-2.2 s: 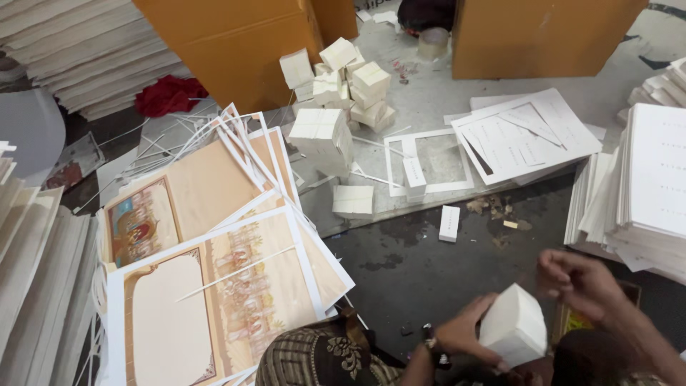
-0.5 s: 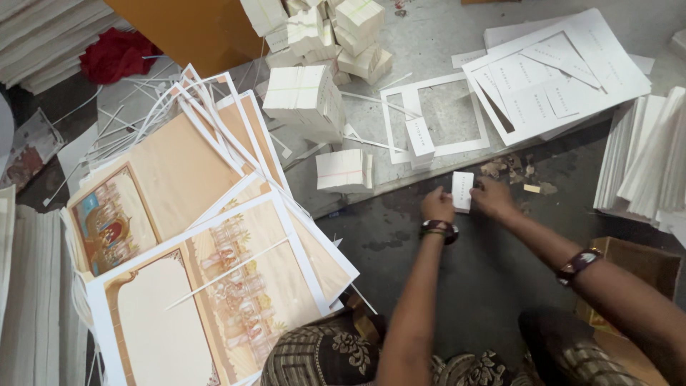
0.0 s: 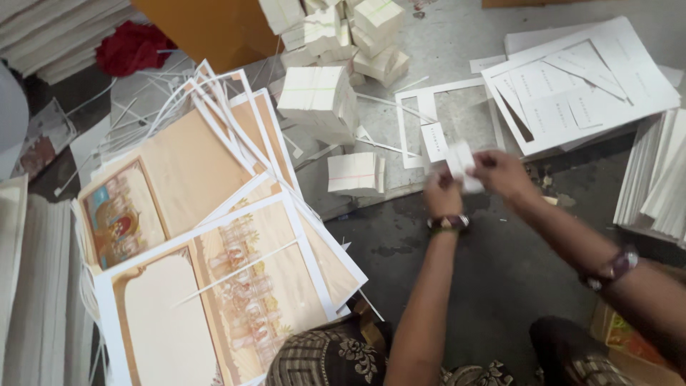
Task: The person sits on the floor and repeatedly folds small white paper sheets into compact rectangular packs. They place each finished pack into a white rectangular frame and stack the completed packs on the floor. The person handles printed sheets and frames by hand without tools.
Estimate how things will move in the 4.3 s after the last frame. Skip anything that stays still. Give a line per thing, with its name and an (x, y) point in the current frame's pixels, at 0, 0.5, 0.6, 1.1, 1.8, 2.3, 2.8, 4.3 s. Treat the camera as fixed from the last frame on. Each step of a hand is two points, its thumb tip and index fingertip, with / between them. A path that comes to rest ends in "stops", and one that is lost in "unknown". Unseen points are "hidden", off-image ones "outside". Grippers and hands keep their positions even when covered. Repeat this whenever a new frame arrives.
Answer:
stack of white cards: (463, 166) (437, 152) (436, 154) (448, 178) (490, 272) (500, 271) (495, 272) (495, 266)
small stack of white cards: (434, 142) (434, 142) (427, 129) (441, 158) hidden hidden hidden hidden
left hand: (461, 174)/(452, 164) (434, 144)/(432, 146) (430, 137)/(438, 139) (441, 180)/(439, 160) (450, 256)/(442, 235) (482, 261)/(470, 235) (469, 261)/(464, 237) (480, 252)/(465, 226)
right hand: (466, 166)/(467, 158) (428, 135)/(423, 141) (426, 134)/(419, 142) (448, 172)/(447, 152) (497, 304)/(482, 238) (502, 283)/(521, 230) (499, 272)/(510, 231) (510, 259)/(518, 226)

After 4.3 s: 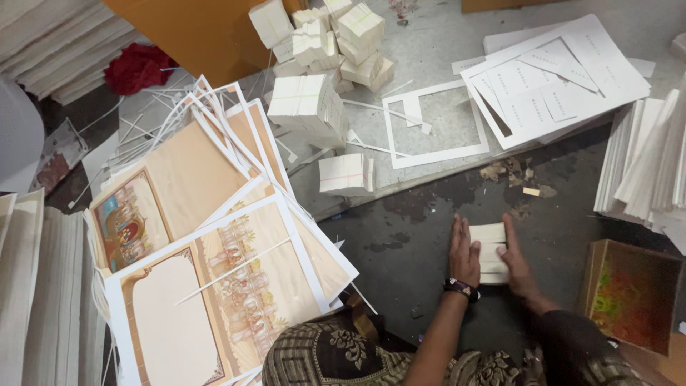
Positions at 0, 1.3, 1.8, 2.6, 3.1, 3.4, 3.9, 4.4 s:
stack of white cards: (489, 253) (481, 262) (512, 287) (486, 286) (496, 303) (513, 332) (512, 264) (470, 259)
left hand: (476, 242)/(460, 217) (488, 274)/(484, 255) (520, 307)/(512, 263) (478, 298)/(498, 274) (469, 321)/(507, 296) (491, 356)/(535, 313) (510, 297)/(477, 223) (489, 290)/(449, 226)
right hand: (504, 246)/(512, 214) (478, 273)/(488, 217) (554, 290)/(537, 237) (598, 285)/(604, 274) (541, 292)/(534, 281) (542, 289)/(541, 287) (548, 311)/(524, 295) (535, 297)/(522, 285)

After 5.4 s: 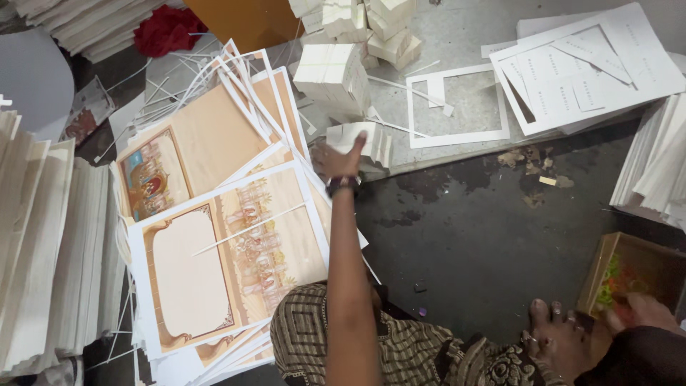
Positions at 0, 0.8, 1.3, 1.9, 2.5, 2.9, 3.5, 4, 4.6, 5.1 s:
batch of white printed sheets: outside outside outside outside outside outside (625, 263) (531, 264) (517, 254) (508, 267)
cardboard box of rubber bands: (632, 287) outside outside stops
left hand: (366, 134)/(313, 140) (469, 237)/(465, 224) outside/(679, 156) (657, 196)/(646, 162) (642, 214)/(653, 215) (650, 211)/(640, 200) (534, 258)/(543, 243) (469, 254)/(476, 242) (472, 248)/(470, 238) (471, 254)/(469, 250)
right hand: (588, 310)/(592, 301) outside outside outside outside outside/(669, 269) outside/(685, 257) (571, 269)/(565, 254) (564, 250)/(560, 241) (544, 241)/(565, 224)

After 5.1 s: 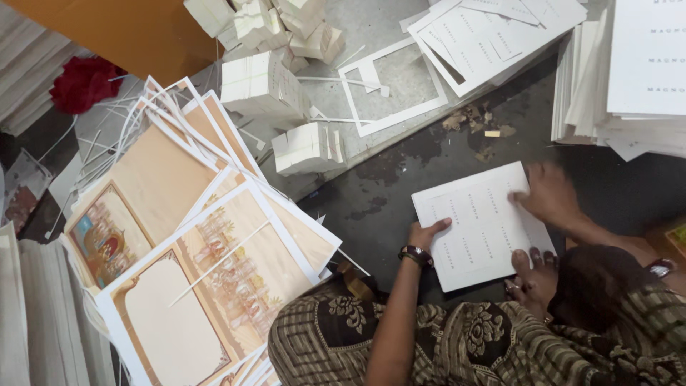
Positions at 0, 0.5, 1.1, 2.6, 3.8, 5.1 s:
small stack of white cards: hidden hidden hidden (462, 209) (445, 220) (395, 227)
left hand: (448, 222)/(446, 218) (444, 219)/(446, 221) (440, 224)/(455, 217) (433, 195)/(453, 213) (432, 208)/(436, 214) (390, 210)/(394, 200)
right hand: (508, 191)/(524, 169) (452, 181)/(466, 192) (463, 181)/(481, 195) (462, 199)/(461, 196) (443, 217)/(442, 200) (446, 206)/(441, 185)

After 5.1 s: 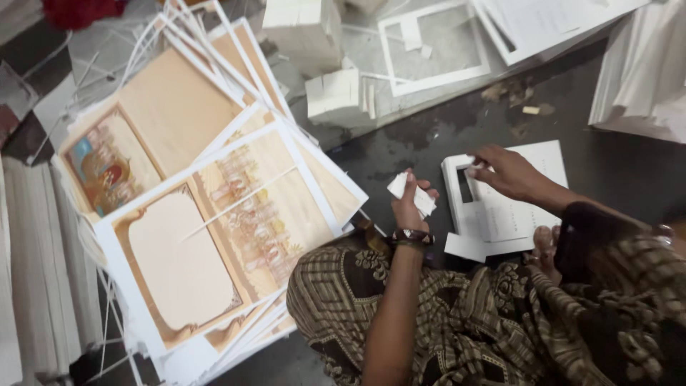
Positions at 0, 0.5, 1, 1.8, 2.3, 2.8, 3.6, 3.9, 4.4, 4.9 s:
small stack of white cards: (412, 194) (413, 197) (454, 213) (436, 196) (437, 191) (431, 191) (431, 193) (437, 209) (458, 210) (486, 223)
left hand: (411, 176)/(413, 168) (417, 176)/(424, 187) (461, 200)/(466, 197) (456, 197)/(437, 192) (451, 199)/(441, 191) (454, 200)/(437, 188) (454, 206)/(437, 190) (454, 223)/(433, 207) (462, 202)/(469, 202) (472, 210)/(498, 213)
right hand: (468, 178)/(464, 158) (456, 235)/(457, 226) (469, 201)/(463, 187) (469, 238)/(461, 210) (471, 238)/(458, 217) (470, 240)/(459, 226) (472, 242)/(464, 225) (477, 244)/(475, 232) (489, 223)/(486, 214) (492, 225)/(481, 195)

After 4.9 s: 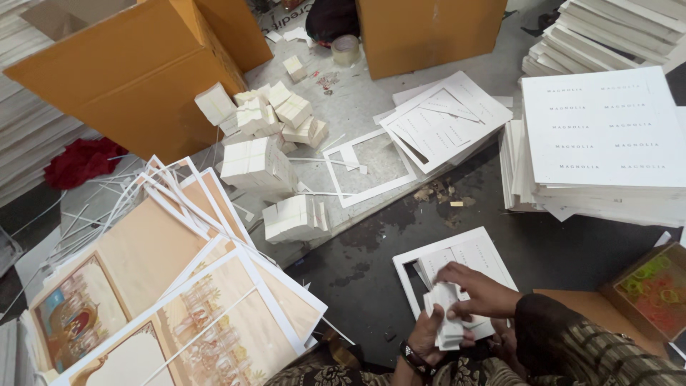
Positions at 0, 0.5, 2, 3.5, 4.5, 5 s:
small stack of white cards: (445, 315) (443, 318) (449, 307) (349, 270) stops
left hand: (432, 303)/(461, 301) (431, 300)/(457, 289) (460, 311)/(455, 304) (442, 284)/(418, 288) (453, 279)/(440, 278) (453, 276)/(437, 273)
right hand: (452, 316)/(437, 287) (457, 349)/(425, 283) (464, 324)/(434, 272) (424, 255)/(432, 246) (431, 251)/(444, 257) (420, 246)/(427, 251)

